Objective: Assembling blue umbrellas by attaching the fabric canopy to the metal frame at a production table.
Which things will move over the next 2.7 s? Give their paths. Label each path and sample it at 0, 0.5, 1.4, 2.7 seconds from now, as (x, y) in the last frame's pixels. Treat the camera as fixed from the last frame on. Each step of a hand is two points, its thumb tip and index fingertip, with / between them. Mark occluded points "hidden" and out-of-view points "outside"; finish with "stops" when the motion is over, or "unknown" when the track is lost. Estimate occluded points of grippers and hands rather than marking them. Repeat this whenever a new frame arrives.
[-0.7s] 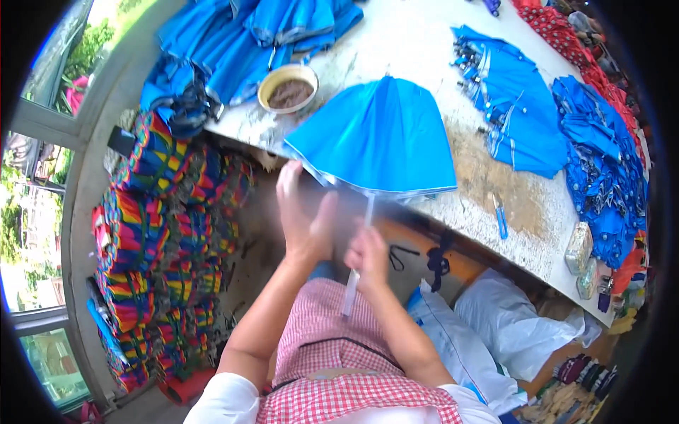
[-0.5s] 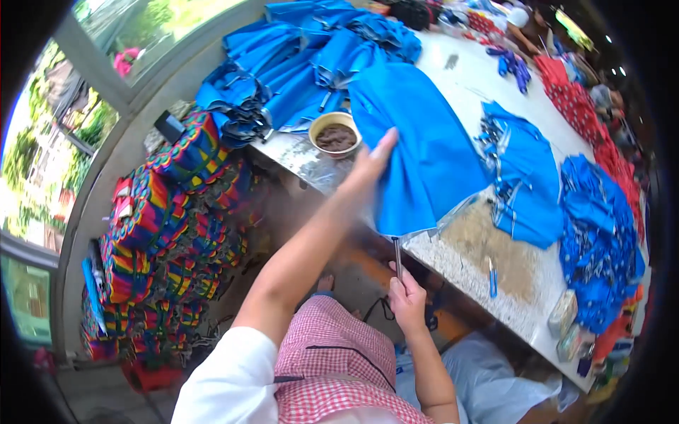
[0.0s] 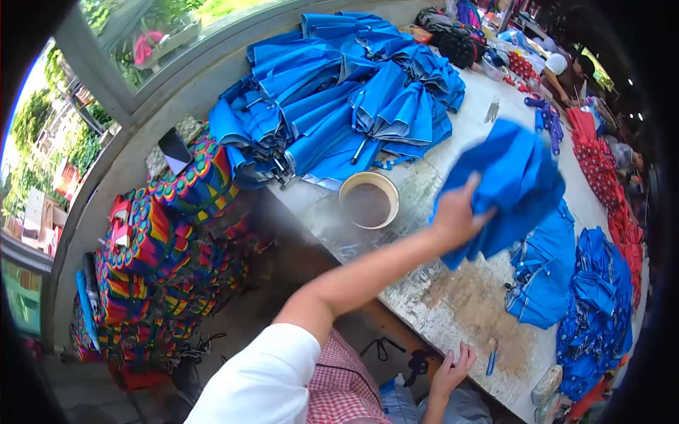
blue folding umbrella: (502, 191) (301, 54) (360, 25) hidden
blue folding umbrella: (545, 267) (545, 267) (550, 261) (424, 69)
left hand: (488, 203)/(474, 169) (287, 80)/(282, 72) (449, 258)/(447, 257) (451, 136)/(461, 153)
right hand: (454, 353)/(462, 344) (361, 212)/(365, 204) (593, 279)/(593, 283) (400, 353)/(425, 341)

